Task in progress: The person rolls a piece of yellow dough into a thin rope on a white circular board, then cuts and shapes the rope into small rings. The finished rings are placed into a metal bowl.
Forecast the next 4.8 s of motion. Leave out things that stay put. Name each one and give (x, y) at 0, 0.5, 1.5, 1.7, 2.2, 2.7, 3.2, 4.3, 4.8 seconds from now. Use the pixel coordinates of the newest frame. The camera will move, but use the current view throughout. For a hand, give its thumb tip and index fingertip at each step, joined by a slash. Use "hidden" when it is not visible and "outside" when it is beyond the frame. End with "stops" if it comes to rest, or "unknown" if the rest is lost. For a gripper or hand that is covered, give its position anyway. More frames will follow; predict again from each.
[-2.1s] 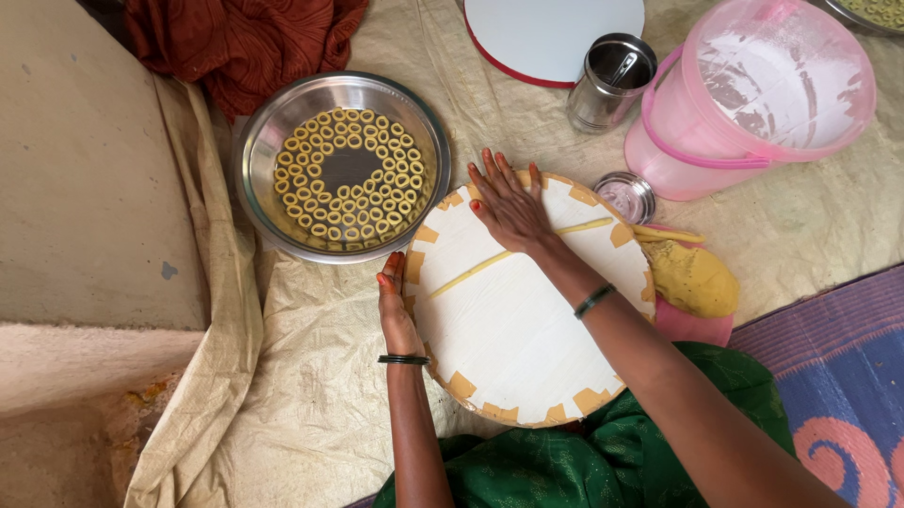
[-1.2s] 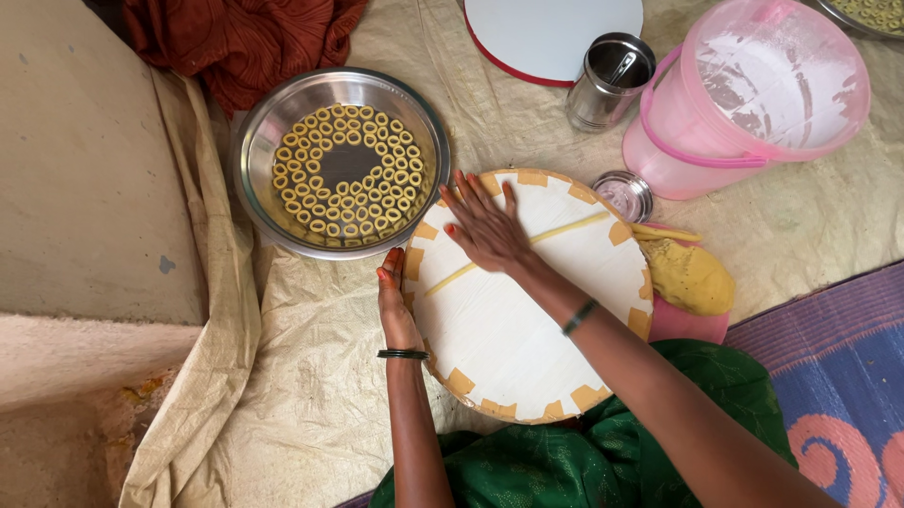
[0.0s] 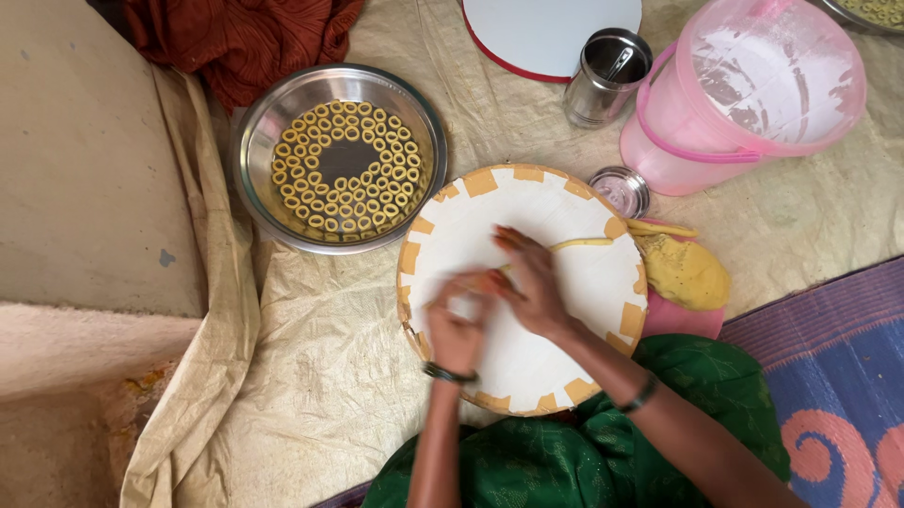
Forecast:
long yellow dough rope: (511, 264) (530, 282) (530, 282) (530, 282) (530, 282) (530, 282) (530, 282) (510, 270) (508, 283)
left hand: (485, 289)/(488, 282) outside outside/(629, 492) outside/(616, 495) outside/(510, 490) outside outside (500, 296)/(490, 261) (498, 288)/(496, 282)
right hand: (492, 272)/(496, 237) (616, 322)/(614, 307) (605, 313)/(603, 301) (610, 322)/(607, 310) (609, 321)/(606, 309) (617, 351)/(611, 344) (624, 388)/(613, 373) (516, 283)/(509, 263) (513, 285)/(512, 278)

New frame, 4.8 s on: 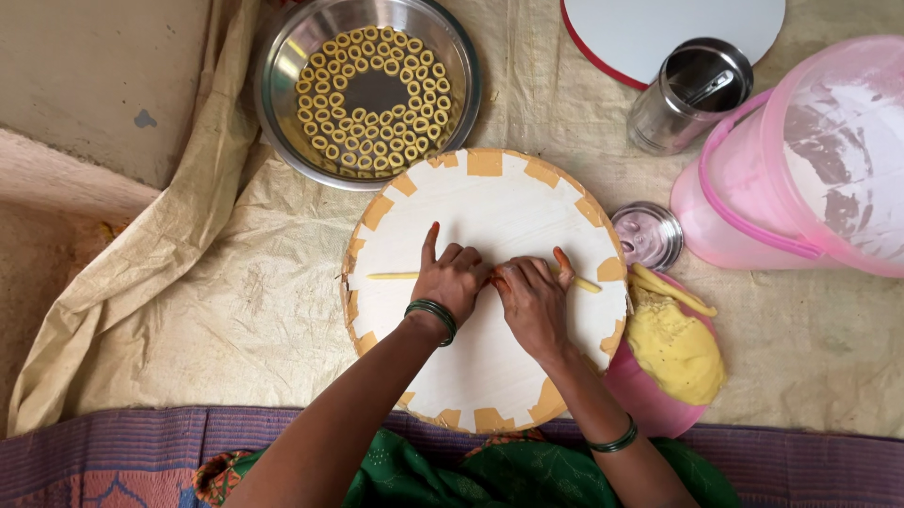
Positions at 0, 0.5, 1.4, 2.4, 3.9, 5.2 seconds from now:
long yellow dough rope: (487, 277) (492, 275) (427, 271) (427, 271) (486, 258) (477, 244)
short yellow dough strip: hidden hidden (609, 268) (645, 299) (663, 299) (663, 299)
left hand: (481, 278)/(484, 270) (484, 278)/(483, 273) (578, 317)/(576, 295) (649, 377)/(623, 338) (574, 282)/(554, 223) (543, 247)/(520, 188)
right hand: (497, 281)/(499, 273) (506, 285)/(508, 271) (634, 250)/(630, 236) (670, 264)/(666, 248) (591, 247)/(586, 231) (587, 244)/(583, 230)

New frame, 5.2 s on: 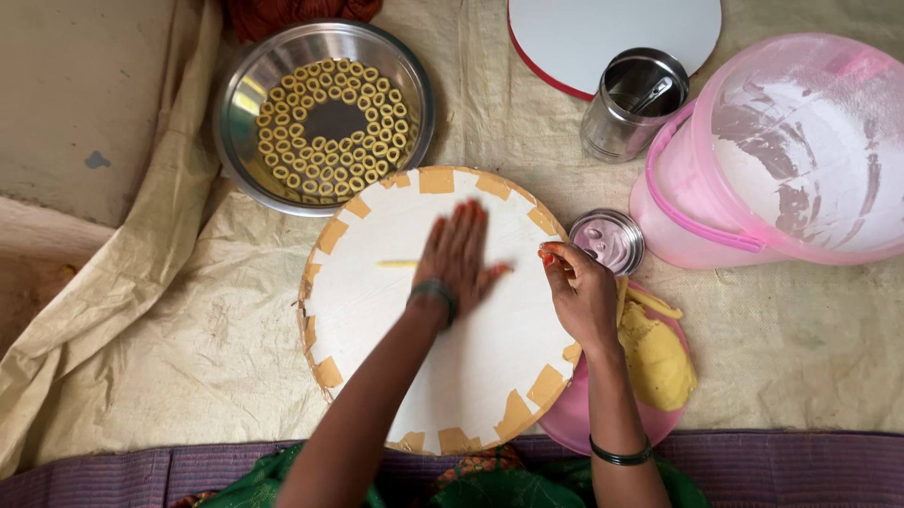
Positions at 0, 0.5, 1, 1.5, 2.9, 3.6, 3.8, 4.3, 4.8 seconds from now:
long yellow dough rope: (442, 264) (449, 290) (445, 292) (447, 283) (445, 288) (449, 265) (450, 274) (448, 317) (451, 283)
left hand: (507, 262)/(482, 207) (506, 314)/(479, 258) (502, 307)/(469, 253) (482, 267)/(454, 214) (478, 277)/(449, 224) (478, 228)/(444, 180) (459, 247)/(432, 198) (453, 338)/(433, 281) (450, 265)/(423, 215)
right hand: (548, 256)/(544, 243) (535, 264)/(530, 249) (538, 259)/(533, 247) (536, 262)/(531, 250) (525, 265)/(521, 253) stops

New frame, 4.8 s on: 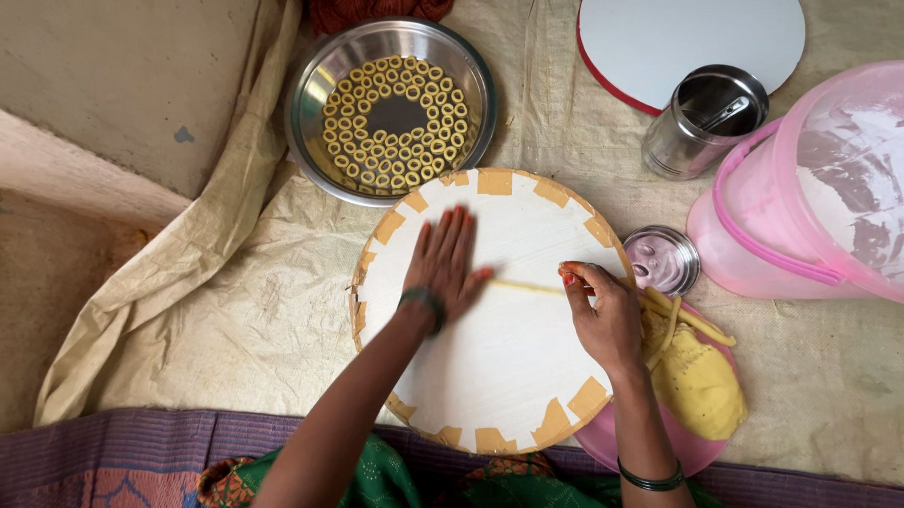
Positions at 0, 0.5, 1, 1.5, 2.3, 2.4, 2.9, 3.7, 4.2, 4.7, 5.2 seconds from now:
long yellow dough rope: (492, 282) (484, 299) (483, 286) (485, 290) (477, 320) (479, 313) (489, 265) (484, 277) (486, 318) (490, 272) (489, 307)
left hand: (493, 265)/(469, 212) (485, 297)/(464, 240) (483, 281)/(463, 225) (525, 296)/(499, 238) (530, 366)/(514, 302) (544, 357)/(523, 295) (562, 235)/(525, 186) (567, 267)/(533, 213) (572, 383)/(557, 314) (587, 270)/(562, 214) (503, 344)/(475, 285)
right hand: (568, 276)/(564, 263) (566, 277)/(561, 263) (571, 277)/(565, 263) (572, 276)/(567, 262) (575, 283)/(570, 271) (587, 296)/(579, 279) (619, 299)/(615, 281) (599, 279)/(597, 265) stops

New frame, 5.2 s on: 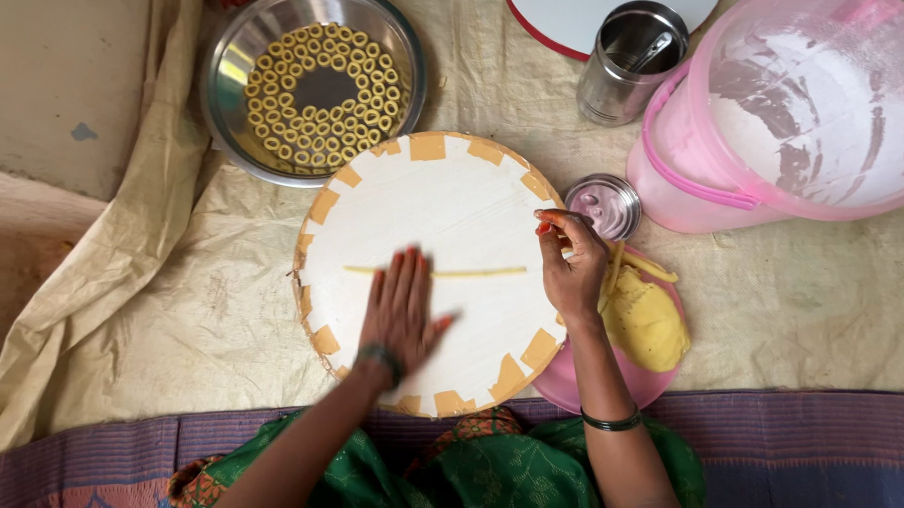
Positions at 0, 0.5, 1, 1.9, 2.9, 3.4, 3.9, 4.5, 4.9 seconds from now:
long yellow dough rope: (435, 274) (435, 236) (433, 265) (432, 265) (432, 265) (447, 267) (446, 230) (443, 275) (440, 228)
left hand: (457, 309)/(424, 254) (456, 228)/(417, 179) (450, 292)/(422, 236) outside/(243, 463) (330, 434)/(301, 362) (456, 330)/(439, 266) (485, 230)/(459, 177) (498, 326)/(470, 266) (506, 209)/(473, 157)
right hand: (545, 230)/(539, 215) (546, 228)/(540, 212) (538, 230)/(533, 214) (549, 284)/(541, 270) (555, 260)/(552, 252) (583, 260)/(580, 244) (556, 257)/(555, 243) (561, 252)/(560, 239) (565, 248)/(564, 234)

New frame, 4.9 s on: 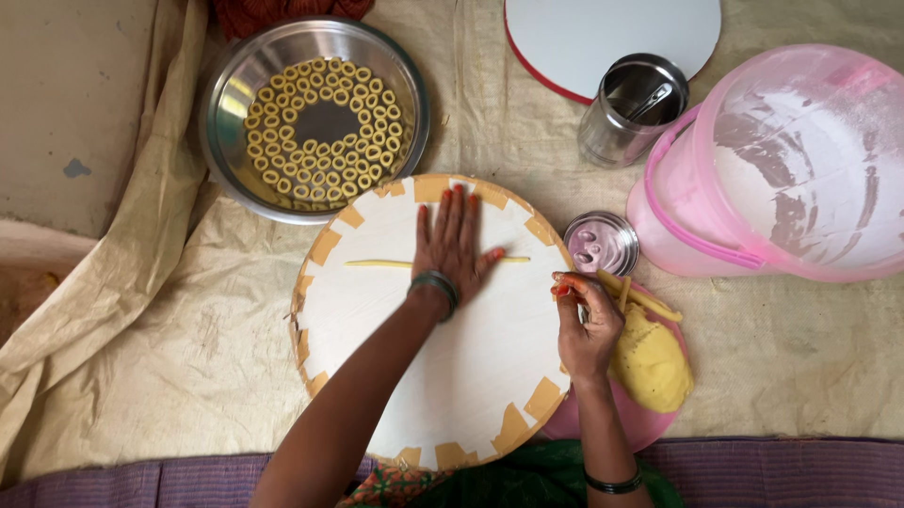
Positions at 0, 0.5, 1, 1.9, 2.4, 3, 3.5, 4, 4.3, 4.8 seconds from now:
long yellow dough rope: (438, 264) (443, 314) (439, 266) (449, 287) (446, 295) (445, 273) (440, 309) (438, 278) (434, 268) (437, 317)
left hand: (504, 246)/(473, 193) (519, 363)/(499, 301) (513, 256)/(491, 202) (467, 290)/(439, 234) (464, 307)/(437, 250) (461, 255)/(434, 202) (457, 336)/(428, 278) (434, 255)/(405, 203) (428, 246)/(403, 195) (452, 332)/(426, 272)
right hand: (562, 289)/(561, 275) (559, 289)/(559, 275) (555, 283)/(555, 270) (549, 279)/(548, 268) (552, 280)/(551, 267) (546, 282)/(546, 270) stops

